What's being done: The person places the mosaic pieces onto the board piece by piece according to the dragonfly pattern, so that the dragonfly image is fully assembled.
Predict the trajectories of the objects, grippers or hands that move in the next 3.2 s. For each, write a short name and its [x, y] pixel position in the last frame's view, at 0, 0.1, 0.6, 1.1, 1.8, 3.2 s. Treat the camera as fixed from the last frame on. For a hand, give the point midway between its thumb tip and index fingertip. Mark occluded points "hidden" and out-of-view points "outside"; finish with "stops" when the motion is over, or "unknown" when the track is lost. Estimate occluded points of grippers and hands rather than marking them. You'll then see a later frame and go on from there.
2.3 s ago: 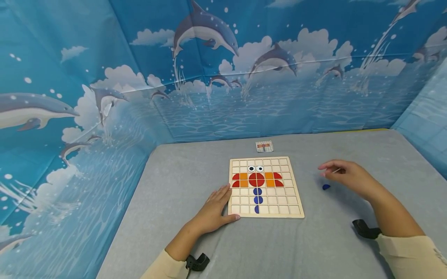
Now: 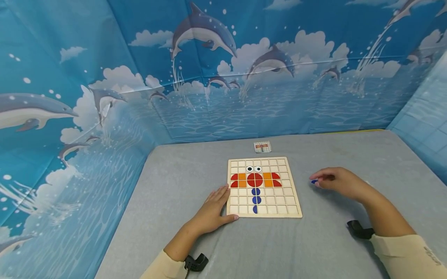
blue semicircle mosaic piece: [314, 181] [313, 180] [305, 176] [287, 188] [267, 204] [259, 210]
right hand: [319, 181] [318, 180] [311, 178] [292, 188] [273, 201] [267, 207]

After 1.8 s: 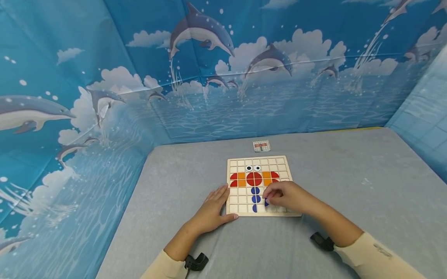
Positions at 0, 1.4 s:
blue semicircle mosaic piece: [267, 203] [259, 209]
right hand: [273, 199] [266, 206]

